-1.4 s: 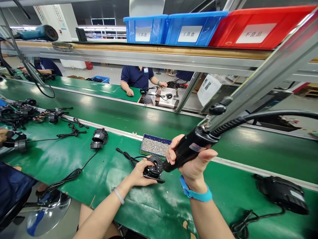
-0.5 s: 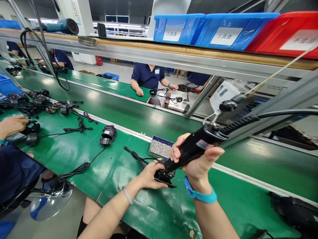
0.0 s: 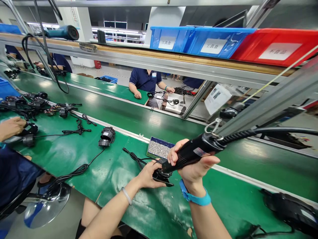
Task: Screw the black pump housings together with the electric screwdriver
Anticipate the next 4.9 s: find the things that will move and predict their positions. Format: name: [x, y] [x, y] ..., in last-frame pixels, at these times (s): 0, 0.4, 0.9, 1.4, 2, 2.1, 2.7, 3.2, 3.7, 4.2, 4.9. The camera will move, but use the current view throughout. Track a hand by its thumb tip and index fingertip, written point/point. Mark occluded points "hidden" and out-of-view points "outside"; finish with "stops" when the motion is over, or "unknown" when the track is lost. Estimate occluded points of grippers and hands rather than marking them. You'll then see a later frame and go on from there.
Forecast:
black electric screwdriver: hidden hidden hidden [195, 146] [171, 140] [173, 140] [174, 140] [188, 143] [233, 161] [234, 151] [234, 151]
left hand: [166, 188]/[164, 168] [167, 187]/[163, 168] [167, 187]/[164, 168] [167, 188]/[164, 168] [168, 187]/[164, 168] [168, 187]/[164, 168] [167, 187]/[164, 168] [167, 187]/[164, 167] [145, 154]/[147, 154] [157, 151]/[155, 151] [156, 148]/[157, 149]
right hand: [219, 160]/[176, 151] [218, 155]/[174, 147] [223, 156]/[178, 148] [244, 147]/[187, 141] [215, 145]/[172, 147] [218, 145]/[175, 148] [218, 148]/[175, 146] [234, 152]/[183, 147] [233, 166]/[224, 161] [158, 153]/[161, 155] [171, 152]/[170, 154]

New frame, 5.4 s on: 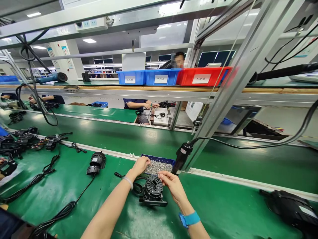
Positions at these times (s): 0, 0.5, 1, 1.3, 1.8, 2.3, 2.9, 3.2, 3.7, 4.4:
black electric screwdriver: [182, 157] [182, 157] [182, 157] [182, 157] [182, 157] [184, 174] [214, 166] [224, 160] [204, 156] [198, 157]
black pump housing with cord: [153, 191] [153, 191] [153, 191] [153, 191] [153, 191] [154, 191] [150, 194] [151, 195] stops
left hand: [149, 161]/[150, 164] [138, 179]/[138, 177] [147, 177]/[148, 179] [147, 178]/[150, 181] [145, 180]/[150, 181] [159, 212]/[154, 185] [146, 209]/[151, 189] [145, 208]/[151, 189] [143, 207]/[148, 190] [147, 208]/[152, 190]
right hand: [159, 175]/[158, 174] [159, 177]/[159, 179] [160, 179]/[159, 180] [161, 182]/[158, 181] [186, 167]/[195, 159] [180, 168]/[182, 162] [212, 156]/[172, 154] [209, 154]/[171, 155] [198, 161]/[161, 168] [205, 166]/[168, 169]

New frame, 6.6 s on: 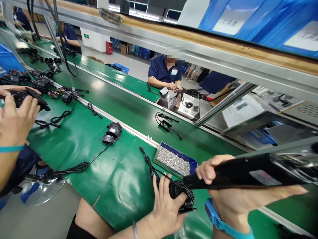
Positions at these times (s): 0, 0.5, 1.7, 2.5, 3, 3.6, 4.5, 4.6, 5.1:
black electric screwdriver: [246, 173] [238, 178] stops
black pump housing with cord: [181, 195] [173, 188] outside outside stops
black pump housing with cord: [112, 133] [112, 133] [112, 133] [112, 133] [117, 140] [130, 163] [170, 187] [169, 188] [168, 191]
left hand: [189, 214]/[187, 194] [180, 209]/[178, 183] [134, 150]/[142, 144] [143, 180]/[148, 178] [109, 157]/[118, 148] [120, 173]/[127, 166] [178, 183]/[174, 175] [178, 182]/[173, 176] [169, 210]/[175, 179]
right hand: outside/[220, 168] [216, 193]/[225, 178] unknown

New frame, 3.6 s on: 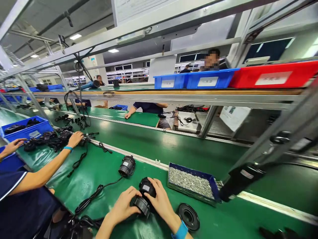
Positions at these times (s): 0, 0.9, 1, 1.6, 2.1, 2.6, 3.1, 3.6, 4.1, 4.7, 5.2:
black pump housing with cord: [145, 195] [194, 215] [193, 217] [193, 221] [191, 218] [186, 214] [185, 213] [184, 213] [184, 212] [184, 213] [182, 211]
left hand: [137, 207]/[142, 197] [194, 204]/[190, 197] [194, 203]/[190, 198] outside/[191, 201] [197, 238]/[191, 206] outside/[183, 206] [190, 238]/[181, 204] [188, 235]/[180, 204] [188, 235]/[180, 204] [188, 234]/[180, 203] [184, 235]/[178, 202]
right hand: [148, 193]/[148, 178] [200, 211]/[190, 189] [194, 220]/[186, 193] [196, 220]/[186, 194] [193, 218]/[186, 193] [183, 178]/[184, 179] [185, 177]/[186, 180] [205, 225]/[204, 230] [202, 221]/[200, 223] [205, 218]/[204, 220] [208, 231]/[209, 237]

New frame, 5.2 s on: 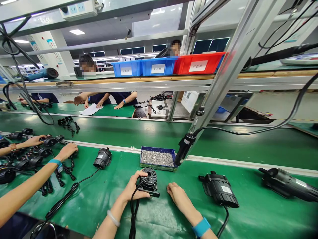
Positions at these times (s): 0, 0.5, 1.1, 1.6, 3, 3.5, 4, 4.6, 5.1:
left hand: [150, 198]/[146, 177] [149, 198]/[146, 177] [155, 198]/[150, 178] [150, 162]/[151, 162] [146, 171]/[147, 172] [144, 177]/[149, 173] [151, 159]/[150, 160] [144, 159]/[145, 160] [143, 157]/[142, 157]
right hand: [169, 190]/[169, 194] [155, 169]/[155, 173] [157, 172]/[152, 168] [156, 172]/[152, 170] stops

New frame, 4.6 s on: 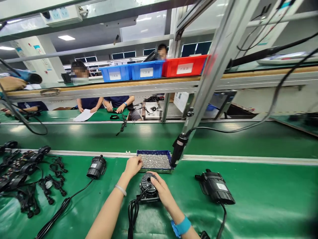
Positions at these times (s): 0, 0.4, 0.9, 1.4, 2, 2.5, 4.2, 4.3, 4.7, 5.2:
black electric screwdriver: [178, 149] [178, 149] [178, 149] [178, 149] [178, 149] [180, 145] [172, 154] [164, 151] [145, 156] [148, 159]
left hand: [140, 163]/[141, 164] [138, 162]/[138, 162] [137, 187]/[134, 184] [139, 189]/[144, 190] [138, 197]/[141, 180] [150, 193]/[146, 179] [159, 206]/[152, 183] [160, 205]/[153, 183] stops
right hand: [151, 177]/[147, 175] [151, 178]/[147, 175] [152, 177]/[148, 173] [151, 176]/[148, 174] [152, 176]/[147, 173] [172, 152]/[179, 143] [198, 149]/[161, 150] [192, 141]/[159, 142] [165, 152]/[138, 159] [162, 166]/[144, 164]

